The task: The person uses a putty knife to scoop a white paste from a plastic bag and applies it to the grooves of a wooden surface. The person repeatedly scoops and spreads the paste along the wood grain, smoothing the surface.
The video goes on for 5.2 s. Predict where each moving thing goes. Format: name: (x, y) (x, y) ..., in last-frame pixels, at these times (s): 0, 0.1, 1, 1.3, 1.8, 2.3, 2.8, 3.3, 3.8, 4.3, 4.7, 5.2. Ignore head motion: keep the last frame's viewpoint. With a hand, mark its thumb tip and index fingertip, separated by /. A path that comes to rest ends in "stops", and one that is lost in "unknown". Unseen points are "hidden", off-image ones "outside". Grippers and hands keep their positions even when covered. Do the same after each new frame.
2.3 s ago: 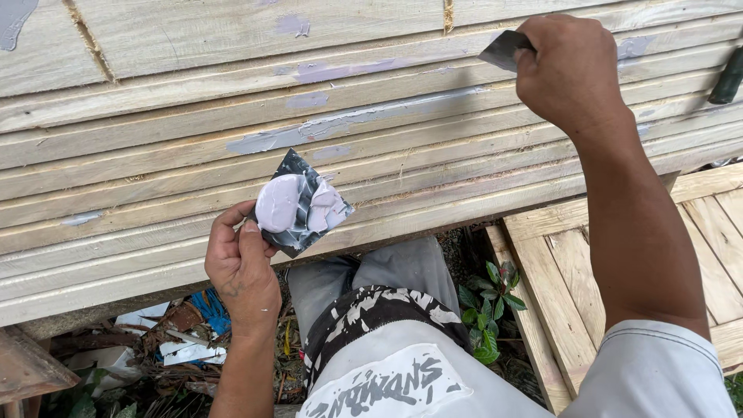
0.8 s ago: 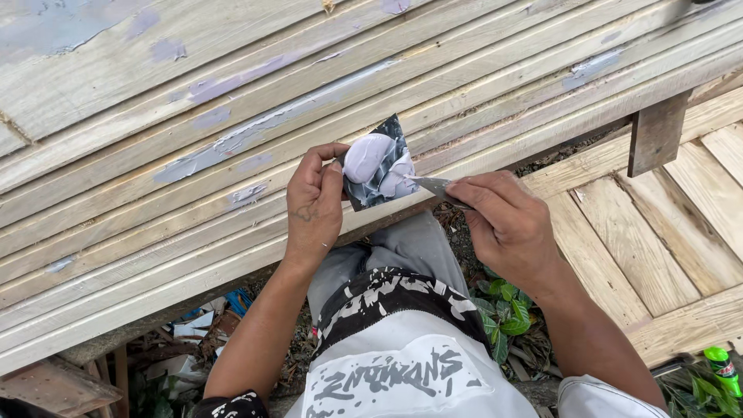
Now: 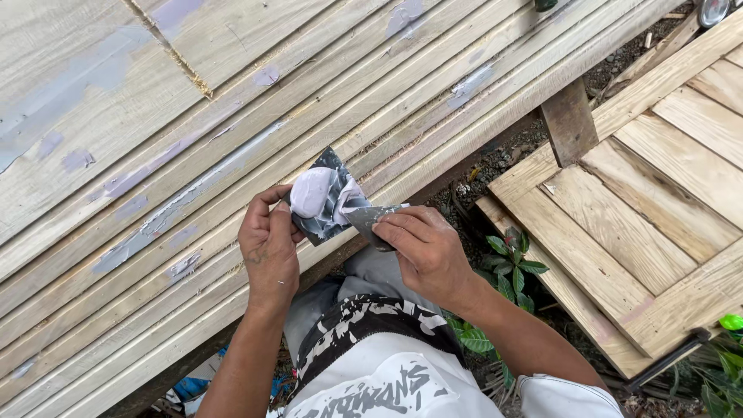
metal putty scraper blade: (376, 224) (371, 229) outside outside outside outside outside (309, 5) outside (329, 50) outside outside
square metal plate with lilac putty: (325, 196) (322, 198) (338, 162) (343, 141) (344, 136) (348, 136) (349, 144) (325, 167) (321, 169) (304, 191) (183, 235) (124, 215)
left hand: (283, 203)/(294, 190) (278, 203)/(289, 190) (294, 169)/(302, 161) (299, 155)/(307, 144) (300, 149)/(306, 140) (301, 148)/(308, 139) (306, 163)/(313, 151) (288, 188)/(293, 176) (286, 196)/(289, 182) (268, 211)/(276, 196) (142, 260)/(152, 240) (78, 244)/(92, 225)
right hand: (398, 240)/(377, 223) (392, 246)/(371, 232) outside outside outside outside outside (318, 22)/(298, 11) (319, 0)/outside (336, 44)/(326, 30) outside outside

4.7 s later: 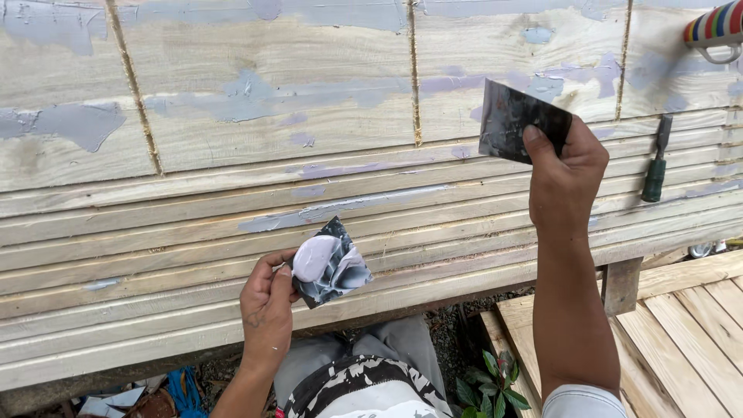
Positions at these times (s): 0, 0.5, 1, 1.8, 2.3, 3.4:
metal putty scraper blade: (524, 124) outside (416, 8) outside outside (443, 101)
square metal plate with lilac putty: (329, 262) (290, 222) (284, 207) (273, 214) (278, 215) (401, 94)
left hand: (286, 267)/(299, 253) (242, 226)/(256, 215) (233, 213)/(243, 200) (219, 223)/(227, 207) (219, 223)/(227, 207) (360, 93)/(372, 86)
right hand: (531, 130)/(531, 120) (455, 8)/outside (428, 28)/(407, 12) (434, 0)/outside outside (465, 113)/(453, 95)

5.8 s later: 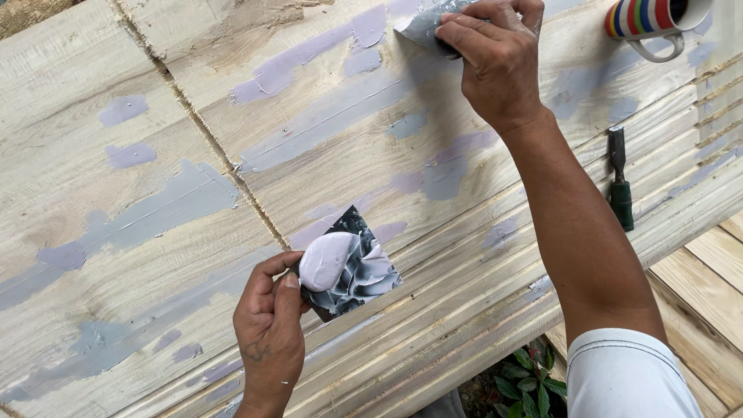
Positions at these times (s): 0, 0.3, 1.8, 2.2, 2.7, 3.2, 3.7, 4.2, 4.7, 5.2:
metal putty scraper blade: (433, 27) (430, 4) (395, 249) (377, 306) (177, 371) (148, 349) (184, 326) (184, 322) (179, 362) outside
square metal plate with lilac putty: (346, 264) (343, 271) outside outside outside outside outside outside outside outside
left hand: (292, 274)/(303, 256) (287, 285)/(297, 264) outside outside outside outside outside outside outside outside
right hand: (467, 20)/(444, 26) outside (401, 252)/(395, 234) (386, 306)/(375, 288) (189, 373)/(177, 361) (179, 348)/(140, 353) (206, 330)/(173, 334) (205, 329)/(172, 331) (201, 366)/(161, 373) outside

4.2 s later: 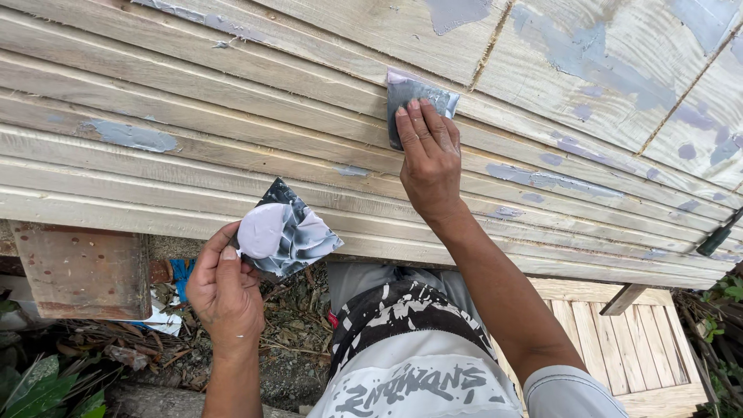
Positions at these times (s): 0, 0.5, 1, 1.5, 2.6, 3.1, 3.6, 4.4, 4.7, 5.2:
metal putty scraper blade: (418, 110) (422, 139) (522, 332) (557, 342) (559, 270) (548, 265) (570, 289) (573, 282) (567, 274) (573, 288)
square metal plate with lilac putty: (284, 230) (290, 220) (424, 265) (502, 296) (461, 289) (459, 293) (453, 292) (409, 300) (414, 298) (417, 293)
left hand: (231, 245)/(237, 222) (231, 239)/(235, 218) (387, 266)/(398, 249) (478, 290)/(488, 277) (438, 286)/(445, 273) (436, 289)/(441, 276) (429, 289)/(434, 275) (387, 303)/(388, 286) (392, 301)/(395, 286) (396, 302)/(398, 285)
right hand: (419, 132)/(403, 109) (423, 159)/(408, 134) (538, 351)/(539, 337) (569, 358)/(569, 350) (553, 284)/(553, 272) (541, 276)/(540, 265) (573, 305)/(576, 294) (566, 295)/(566, 283) (557, 287)/(556, 275) (566, 300)/(566, 290)

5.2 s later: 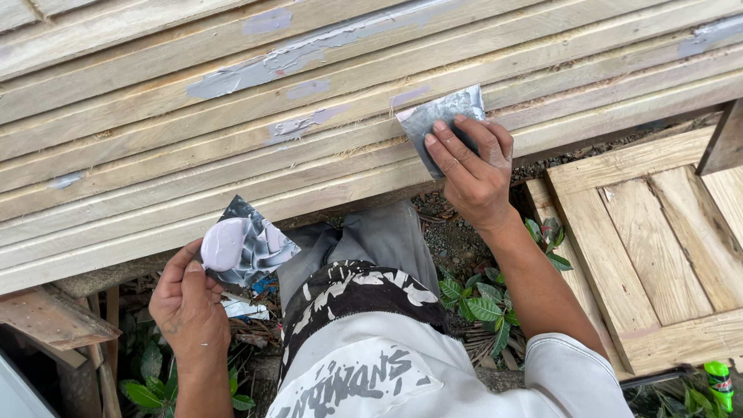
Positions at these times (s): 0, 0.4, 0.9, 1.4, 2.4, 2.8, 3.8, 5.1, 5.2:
metal putty scraper blade: (442, 128) (543, 132) (527, 92) (537, 110) (540, 21) (534, 30) (520, 34) (463, 128) (389, 163)
square metal plate with lilac putty: (246, 242) (252, 246) (256, 240) (260, 236) (239, 240) (239, 233) (244, 224) (272, 188) (255, 206)
left hand: (194, 266)/(199, 246) (201, 263)/(202, 244) (202, 259)/(204, 239) (205, 256)/(208, 234) (183, 258)/(188, 238) (183, 246)/(187, 226) (191, 244)/(194, 226) (230, 209)/(240, 186) (210, 226)/(218, 202)
right hand: (448, 150)/(430, 137) (549, 148)/(532, 131) (524, 119)/(509, 109) (537, 139)/(521, 126) (541, 48)/(521, 40) (539, 49)/(518, 38) (544, 44)/(515, 39) (476, 133)/(479, 114) (407, 166)/(397, 153)

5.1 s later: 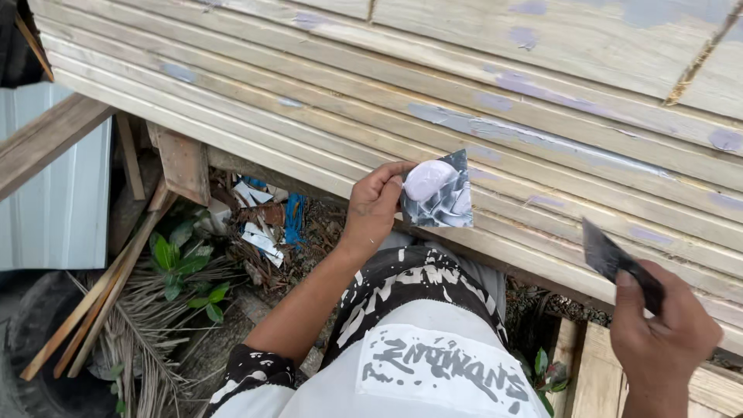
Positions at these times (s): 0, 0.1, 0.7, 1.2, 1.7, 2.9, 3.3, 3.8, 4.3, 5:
metal putty scraper blade: (616, 264) (547, 244) (334, 161) (270, 170) (263, 124) (266, 74) (226, 63) (215, 18) outside outside
square metal plate with lilac putty: (438, 190) (416, 193) (305, 163) (254, 151) (221, 142) (214, 143) (209, 142) (194, 132) (171, 92) (167, 82)
left hand: (399, 181)/(416, 171) (377, 180)/(393, 170) (277, 155)/(294, 146) (233, 143)/(248, 135) (195, 146)/(205, 135) (185, 147)/(196, 138) (180, 147)/(190, 135) (162, 134)/(176, 123) (144, 92)/(159, 84) (137, 86)/(153, 79)
right hand: (625, 275)/(639, 264) (558, 257)/(562, 243) (357, 177)/(337, 162) (291, 187)/(267, 170) (266, 126)/(266, 114) (275, 99)/(254, 75) (240, 85)/(227, 67) (216, 6)/outside outside outside

